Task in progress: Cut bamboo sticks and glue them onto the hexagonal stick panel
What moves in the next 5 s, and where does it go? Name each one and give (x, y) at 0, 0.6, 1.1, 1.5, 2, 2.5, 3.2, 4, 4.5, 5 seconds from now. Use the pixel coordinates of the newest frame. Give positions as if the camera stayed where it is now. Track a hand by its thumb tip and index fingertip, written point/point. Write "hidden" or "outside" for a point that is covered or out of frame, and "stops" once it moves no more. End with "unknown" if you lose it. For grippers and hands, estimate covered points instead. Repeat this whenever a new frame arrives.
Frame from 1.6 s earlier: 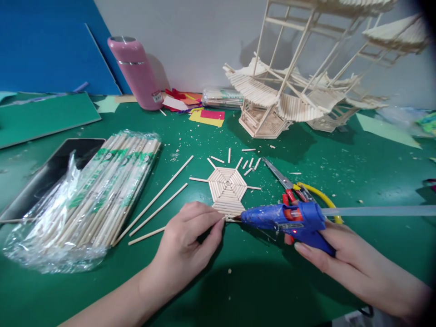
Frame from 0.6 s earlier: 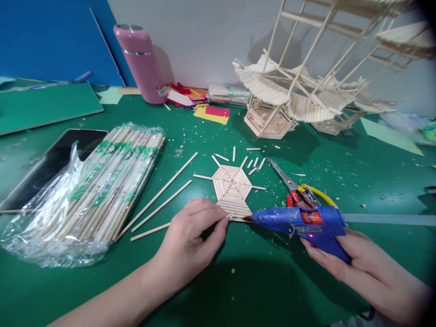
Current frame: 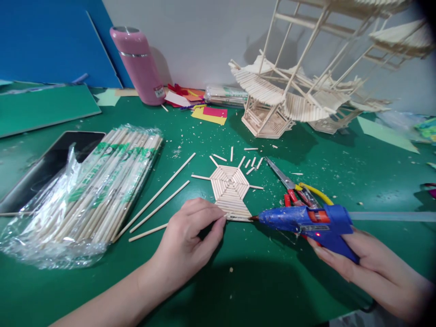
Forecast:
blue hot glue gun: (320, 223) (306, 219) (297, 219) (299, 220) (314, 222) (342, 177) (336, 183) stops
left hand: (225, 220)/(234, 222) (226, 220)/(233, 224) (224, 220)/(232, 223) (224, 220)/(232, 224) (224, 220)/(232, 224) (219, 217)/(225, 223) (222, 219)/(230, 228) (223, 219)/(230, 222) stops
right hand: (319, 255)/(308, 248) (310, 249)/(300, 244) (296, 246)/(280, 230) (298, 251)/(282, 234) (317, 247)/(306, 249) (350, 187)/(347, 188) (241, 221)/(239, 225) (246, 214)/(248, 225) (244, 215)/(248, 225) (250, 212)/(247, 207)

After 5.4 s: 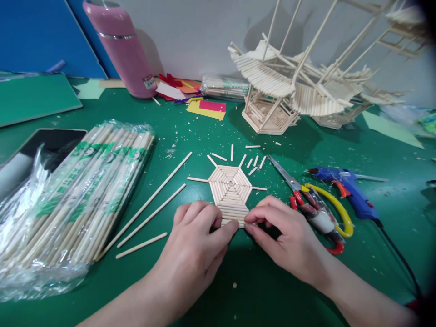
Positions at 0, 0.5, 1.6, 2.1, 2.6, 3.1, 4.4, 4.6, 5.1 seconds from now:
left hand: (221, 232)/(240, 229) (225, 232)/(238, 225) (222, 233)/(232, 235) (222, 232)/(241, 225) (223, 233)/(238, 228) (205, 217)/(209, 217) (222, 235)/(238, 224) (220, 235)/(236, 223) (202, 209)/(206, 211)
right hand: (252, 227)/(245, 225) (258, 221)/(251, 213) (257, 229)/(240, 215) (262, 232)/(241, 229) (260, 232)/(248, 225) (279, 204)/(284, 209) (245, 219)/(254, 218) stops

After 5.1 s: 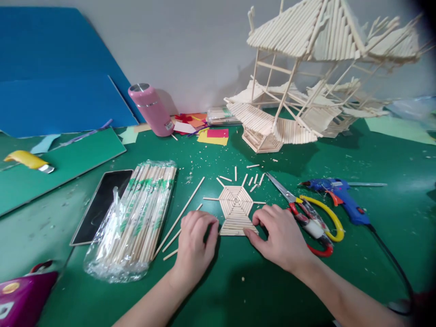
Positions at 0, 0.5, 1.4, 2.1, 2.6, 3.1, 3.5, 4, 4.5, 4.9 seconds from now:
left hand: (216, 224)/(218, 226) (227, 247)/(235, 235) (230, 245)/(235, 236) (232, 242)/(242, 232) (229, 243)/(232, 238) (258, 301)/(284, 301) (231, 244)/(236, 239) (228, 243)/(232, 239) (229, 242)/(234, 238) (218, 246)/(220, 234)
right hand: (248, 230)/(257, 229) (248, 230)/(256, 229) (248, 229)/(256, 229) (252, 230)/(256, 229) (275, 213)/(266, 202) (265, 271)/(263, 280) (261, 240)/(252, 234) (244, 243)/(233, 241) (280, 235)/(270, 231) (317, 214)/(322, 190)

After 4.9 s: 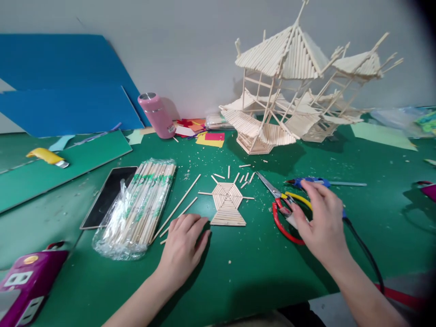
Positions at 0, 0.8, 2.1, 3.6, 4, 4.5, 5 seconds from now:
hexagonal stick panel: (227, 200) (233, 197) (214, 181) (200, 182) (221, 181) (206, 172) (221, 176)
left hand: (208, 231)/(210, 221) (214, 217)/(215, 204) (192, 205)/(197, 198) (192, 195)/(190, 195) (216, 193)/(214, 183) (203, 188)/(202, 181) (217, 189)/(214, 185)
right hand: (294, 204)/(297, 183) (252, 210)/(252, 213) (252, 210)/(247, 191) (217, 230)/(218, 199) (219, 224)/(214, 195) (265, 191)/(273, 207) (203, 221)/(204, 220)

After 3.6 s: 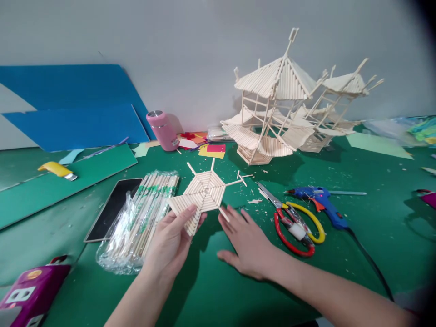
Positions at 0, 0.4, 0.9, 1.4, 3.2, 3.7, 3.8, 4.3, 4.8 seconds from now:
hexagonal stick panel: (204, 193) (224, 192) (210, 183) (224, 187) (227, 217) stops
left hand: (197, 206)/(194, 206) (219, 203)/(218, 194) (207, 199)/(206, 192) (220, 200)/(218, 196) (214, 235)/(207, 222) (180, 242)/(183, 236) (172, 239)/(176, 235) (183, 216)/(178, 224) (184, 226)/(181, 232)
right hand: (220, 242)/(221, 210) (223, 235)/(218, 206) (266, 202)/(274, 217) (207, 232)/(208, 230) unknown

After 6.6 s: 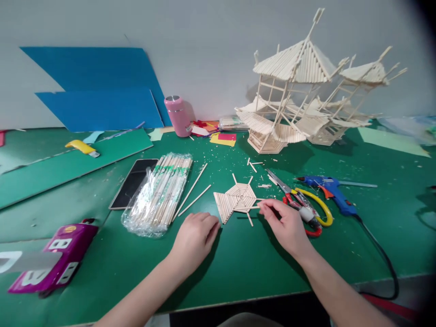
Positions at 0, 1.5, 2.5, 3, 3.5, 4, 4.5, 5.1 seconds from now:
medium-length bamboo stick: (194, 201) (194, 201) (194, 201) (194, 201) (206, 191) (224, 196) (245, 202) (252, 205)
left hand: (218, 223)/(220, 228) (236, 220)/(240, 216) (234, 220)/(241, 215) (201, 187)/(202, 185) (202, 196)/(197, 202) (233, 203)/(235, 208) (236, 206)/(238, 209) (241, 211)/(248, 209)
right hand: (263, 208)/(258, 209) (261, 214)/(256, 219) (266, 207)/(260, 202) (255, 219)/(251, 222) (264, 209)/(259, 209) (268, 201)/(261, 188) (259, 201)/(254, 200) (251, 215)/(243, 204)

